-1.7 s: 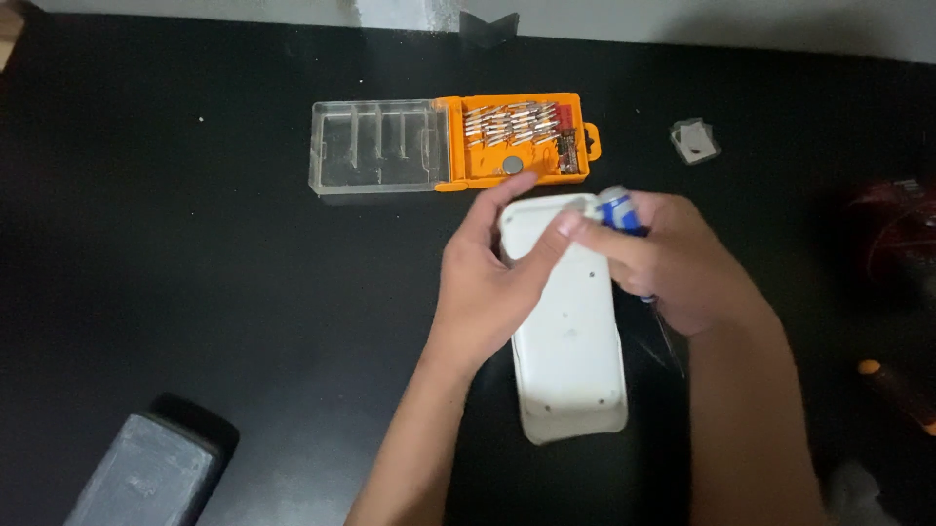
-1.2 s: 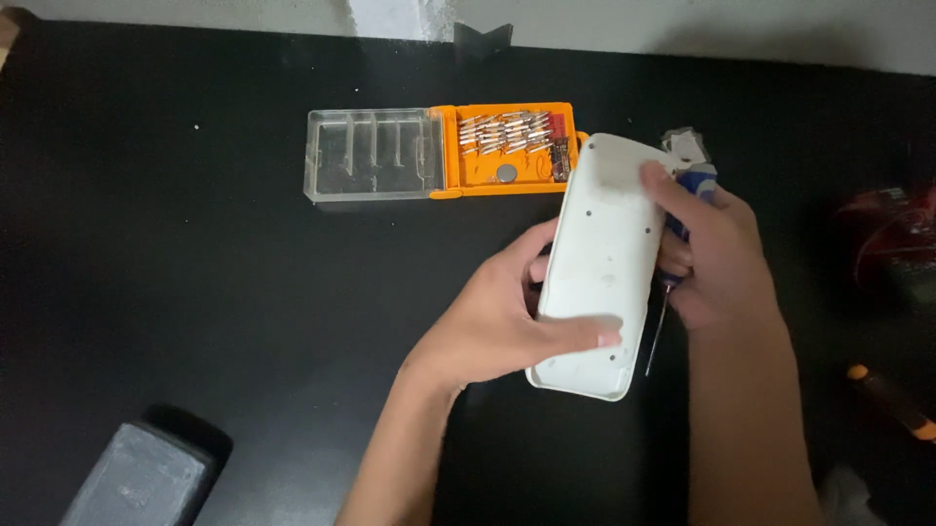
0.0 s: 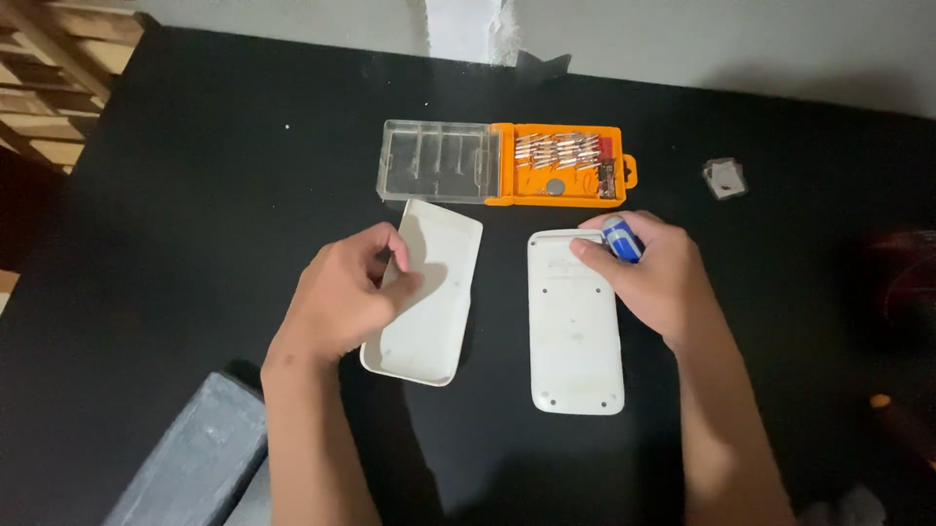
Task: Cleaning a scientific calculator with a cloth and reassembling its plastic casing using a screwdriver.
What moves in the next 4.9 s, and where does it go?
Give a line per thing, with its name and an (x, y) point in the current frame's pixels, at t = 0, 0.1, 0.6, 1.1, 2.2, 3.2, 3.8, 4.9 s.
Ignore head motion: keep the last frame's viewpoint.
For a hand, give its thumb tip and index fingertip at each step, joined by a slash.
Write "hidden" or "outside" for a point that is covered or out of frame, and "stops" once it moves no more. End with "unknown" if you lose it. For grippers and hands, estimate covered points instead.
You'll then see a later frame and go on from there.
white calculator body: (575, 321) (570, 324) (563, 335) (563, 335) (568, 344) (584, 361) (592, 357) (589, 352)
blue and grey screwdriver: (624, 245) (617, 248) (743, 237) (759, 231) (737, 228) (676, 185) (675, 182) (665, 186)
left hand: (410, 283)/(406, 275) (417, 283)/(410, 276) (407, 285)/(410, 266) (588, 283)/(570, 231) (590, 290)/(573, 249) (594, 293)/(592, 247) (604, 269)/(598, 246) (599, 265)/(596, 247)
right hand: (578, 249)/(587, 232) (570, 252)/(583, 235) (774, 170)/(733, 173) (862, 211)/(808, 212) (843, 205)/(771, 207) (670, 176)/(711, 126) (682, 166)/(721, 114) (677, 166)/(700, 123)

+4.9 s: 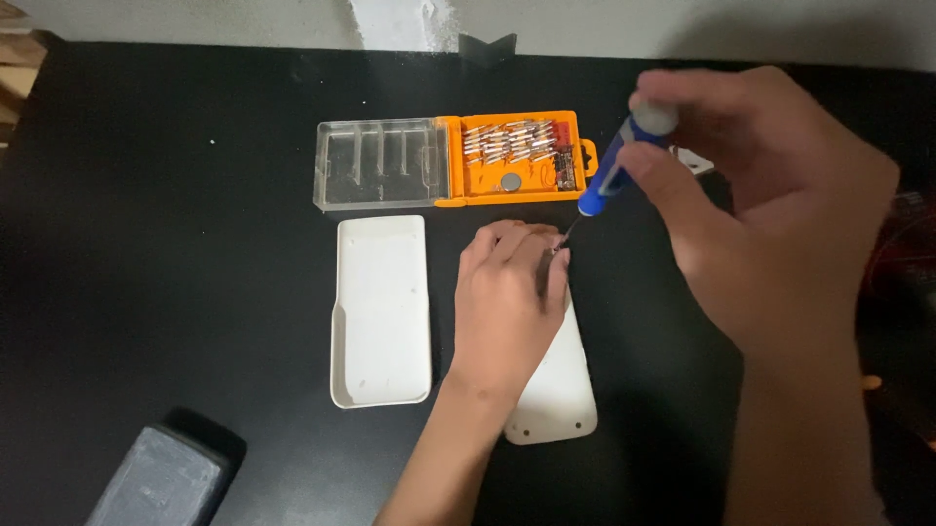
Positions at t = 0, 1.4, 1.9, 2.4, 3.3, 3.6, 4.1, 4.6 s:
white calculator body: (562, 351) (561, 352) (560, 350) (559, 351) (552, 341) (545, 334) (550, 345) (551, 348)
blue and grey screwdriver: (614, 169) (609, 161) (620, 158) (637, 151) (662, 139) (677, 132) (646, 142) (587, 165)
left hand: (564, 256)/(560, 237) (565, 256)/(560, 236) (577, 264)/(559, 228) (577, 263)/(557, 224) (559, 249)/(554, 236) (505, 239)/(507, 220) (503, 242)/(504, 221) (481, 237)/(490, 220)
right hand: (625, 146)/(645, 95) (615, 148)/(640, 86) (639, 141)/(658, 68) (657, 130)/(681, 60) (712, 110)/(750, 29) (725, 107)/(773, 26) (679, 124)/(718, 49) (615, 136)/(647, 68)

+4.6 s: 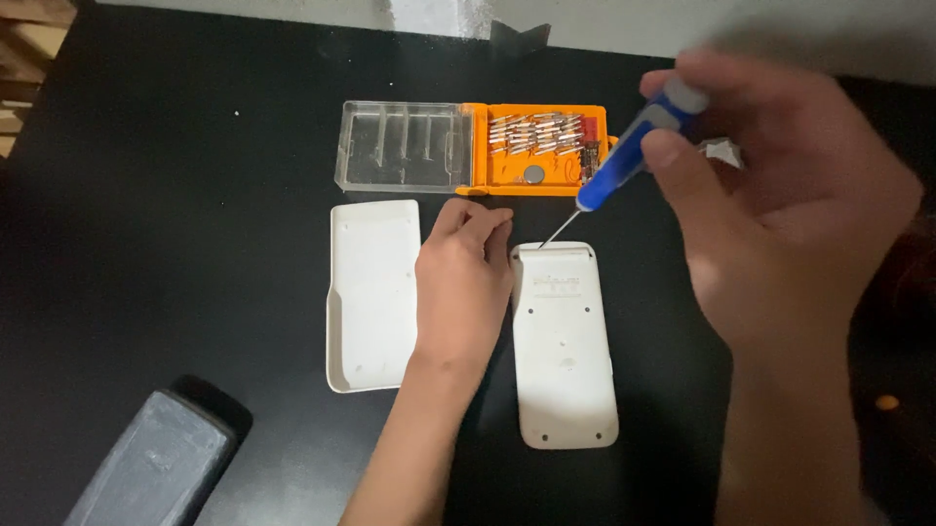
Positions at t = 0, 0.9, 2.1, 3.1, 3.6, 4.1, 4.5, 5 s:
blue and grey screwdriver: (623, 159) (591, 170) (587, 174) (557, 182) (575, 187) (557, 189) (563, 187) (570, 189)
left hand: (500, 229)/(511, 212) (546, 292)/(533, 209) (548, 295)/(546, 231) (574, 293)/(552, 246) (577, 294)/(553, 251) (545, 228)/(558, 184) (555, 233)/(551, 204) (553, 236)/(568, 185)
right hand: (655, 131)/(697, 62) (610, 152)/(633, 100) (600, 161)/(627, 104) (575, 163)/(575, 121) (586, 164)/(599, 131) (575, 180)/(577, 136) (545, 173)/(571, 140) (553, 179)/(567, 150)

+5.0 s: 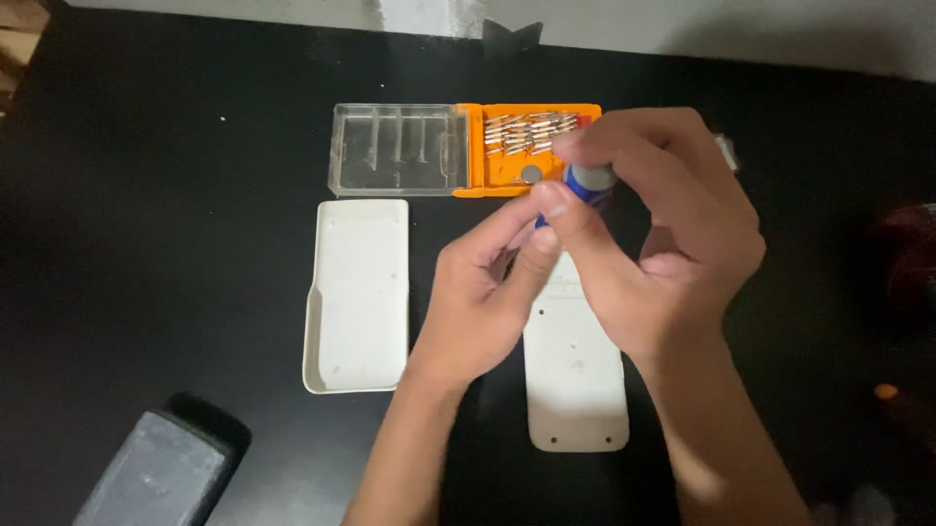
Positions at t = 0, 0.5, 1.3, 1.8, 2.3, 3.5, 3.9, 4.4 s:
blue and grey screwdriver: (573, 190) (550, 196) (555, 200) (596, 214) (570, 222) (572, 232) (566, 226) (569, 235)
left hand: (556, 238)/(568, 185) (562, 240)/(543, 208) (546, 236)/(550, 185) (561, 245)/(565, 213) (541, 242)/(562, 192) (583, 256)/(569, 200) (584, 252)/(555, 199) (595, 256)/(560, 206)
right hand: (558, 180)/(571, 150) (528, 180)/(559, 155) (558, 192)/(571, 139) (552, 231)/(570, 195) (541, 247)/(543, 225) (541, 260)/(559, 267) (535, 263)/(548, 248) (544, 262)/(556, 257)

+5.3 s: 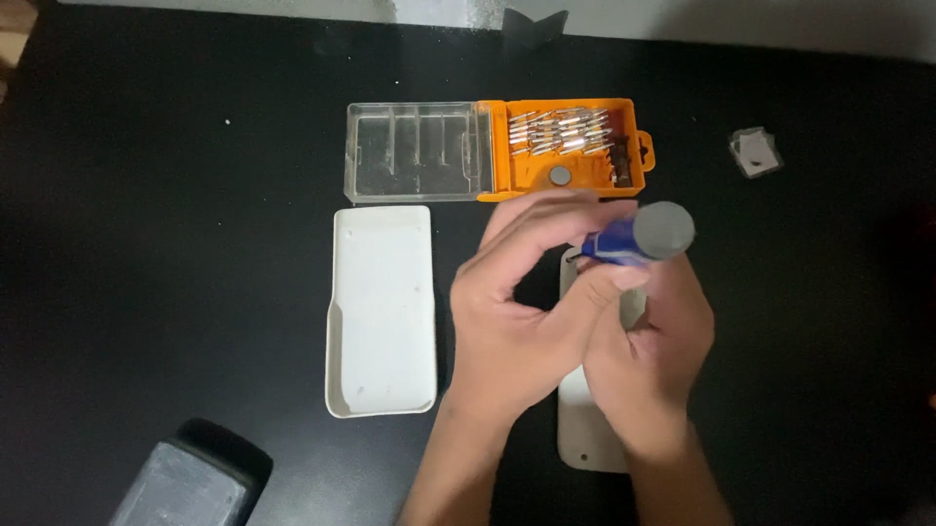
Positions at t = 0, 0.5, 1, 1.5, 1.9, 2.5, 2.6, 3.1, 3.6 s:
white calculator body: (575, 383) (575, 383) (575, 383) (575, 383) (575, 383) (608, 360) (608, 359) (601, 360) (616, 357)
blue and grey screwdriver: (623, 241) (633, 228) (708, 197) (729, 197) (705, 196) (707, 198) (706, 196) (681, 203) (769, 198)
left hand: (641, 272)/(617, 213) (500, 206)/(513, 176) (509, 240)/(529, 194) (521, 261)/(554, 216) (535, 267)/(562, 220) (550, 271)/(570, 224) (549, 271)/(569, 225) (550, 274)/(573, 229) (565, 273)/(577, 228)
right hand: (585, 268)/(590, 268) (597, 253)/(610, 236) (647, 236)/(663, 201) (662, 235)/(680, 200) (645, 231)/(666, 197) (645, 236)/(667, 201) (644, 233)/(666, 201) (623, 237)/(640, 211) (706, 225)/(721, 197)

